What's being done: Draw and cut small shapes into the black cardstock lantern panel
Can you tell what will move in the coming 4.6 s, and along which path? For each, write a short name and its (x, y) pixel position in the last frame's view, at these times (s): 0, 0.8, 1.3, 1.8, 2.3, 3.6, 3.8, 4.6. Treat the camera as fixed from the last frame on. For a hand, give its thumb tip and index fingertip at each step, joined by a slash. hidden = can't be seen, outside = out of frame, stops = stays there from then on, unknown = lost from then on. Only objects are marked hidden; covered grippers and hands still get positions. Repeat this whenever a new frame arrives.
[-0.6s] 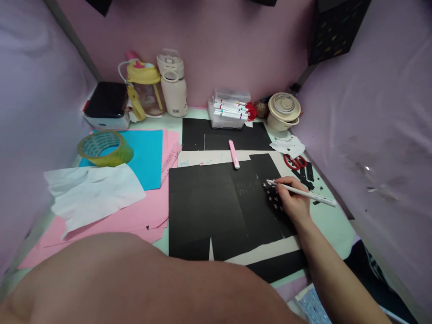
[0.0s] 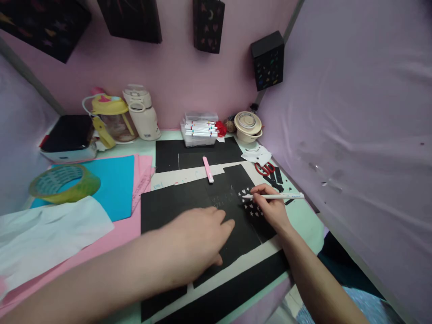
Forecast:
white pen: (273, 196) (265, 199) stops
left hand: (220, 261)/(230, 225) (236, 261)/(234, 222) (236, 262)/(235, 225) unknown
right hand: (255, 194)/(253, 195) (247, 195)/(251, 202) (246, 197)/(249, 202) stops

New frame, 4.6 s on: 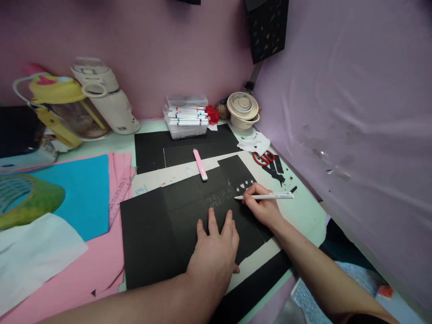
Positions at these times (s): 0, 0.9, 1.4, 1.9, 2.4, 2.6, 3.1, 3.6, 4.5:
white pen: (264, 197) (269, 197) (266, 197) (268, 197) (268, 196) (283, 196) (296, 197) (296, 194) (296, 189)
right hand: (245, 195)/(247, 201) (249, 196)/(254, 202) (247, 197)/(250, 203) (249, 196)/(254, 202) (249, 195)/(254, 202) (260, 189)/(264, 197) (276, 181)/(275, 184) unknown

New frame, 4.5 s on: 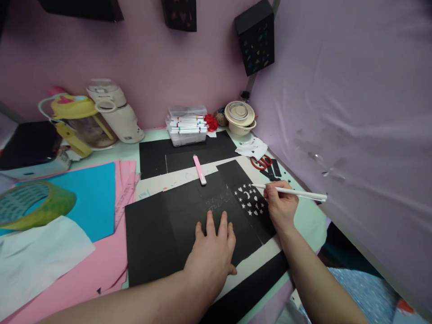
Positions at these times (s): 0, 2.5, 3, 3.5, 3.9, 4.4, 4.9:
white pen: (289, 191) (282, 194) (281, 192) (281, 193) (279, 198) stops
right hand: (268, 183)/(268, 191) (259, 188)/(262, 194) (257, 188)/(260, 193) (258, 187)/(261, 193) (254, 192)/(255, 194) stops

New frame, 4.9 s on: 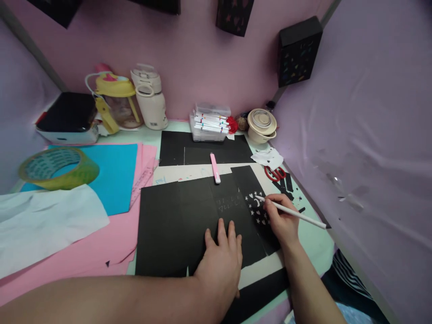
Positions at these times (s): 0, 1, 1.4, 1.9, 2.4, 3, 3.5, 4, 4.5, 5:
white pen: (292, 212) (225, 187) (259, 210) (266, 213) (261, 215) (267, 184) (273, 190) (266, 191) stops
black cardstock panel with star cutouts: (207, 226) (207, 226) (209, 221) (210, 213) (206, 204) stops
pink utility knife: (215, 168) (195, 148) (191, 145) stops
left hand: (239, 293)/(241, 235) (241, 284)/(241, 235) (244, 291)/(242, 230) (253, 287)/(248, 230) (247, 268)/(242, 220) (247, 268)/(241, 221) (244, 254)/(241, 213) stops
right hand: (267, 199)/(266, 201) (212, 185)/(213, 182) (248, 200)/(247, 196) (256, 206)/(254, 201) (253, 206)/(252, 200) (248, 185)/(248, 190) (254, 186)/(255, 190) (249, 190)/(251, 195) stops

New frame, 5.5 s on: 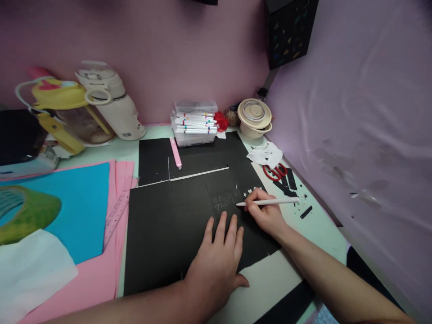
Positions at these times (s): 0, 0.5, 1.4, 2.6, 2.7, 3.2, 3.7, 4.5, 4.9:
white pen: (269, 202) (269, 202) (268, 204) (271, 203) (282, 204) (279, 206) (264, 212) stops
right hand: (247, 201)/(249, 208) (248, 202)/(253, 209) (248, 205)/(252, 212) (251, 202)/(256, 209) (256, 199)/(260, 207) (252, 198)/(249, 195) (243, 206)/(240, 211) (244, 207)/(243, 215) (243, 205)/(241, 211)

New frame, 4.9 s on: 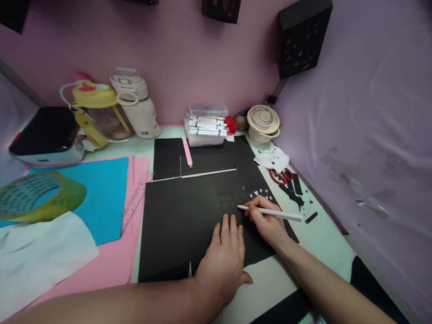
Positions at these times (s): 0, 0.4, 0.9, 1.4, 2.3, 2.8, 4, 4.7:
white pen: (269, 212) (269, 212) (268, 216) (274, 210) (271, 213) (268, 216) (290, 211) (274, 215)
right hand: (250, 204)/(248, 210) (249, 205)/(247, 211) (247, 209)/(245, 217) (253, 205)/(251, 213) (251, 206)/(250, 215) (247, 210)/(246, 217) (268, 198)/(263, 202) (252, 208)/(249, 213)

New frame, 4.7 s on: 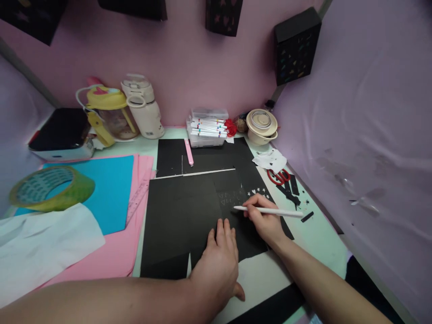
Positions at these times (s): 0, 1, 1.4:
white pen: (269, 211) (256, 214) (258, 212)
right hand: (248, 204)/(246, 209) (236, 208)/(235, 213) (240, 205)/(239, 212)

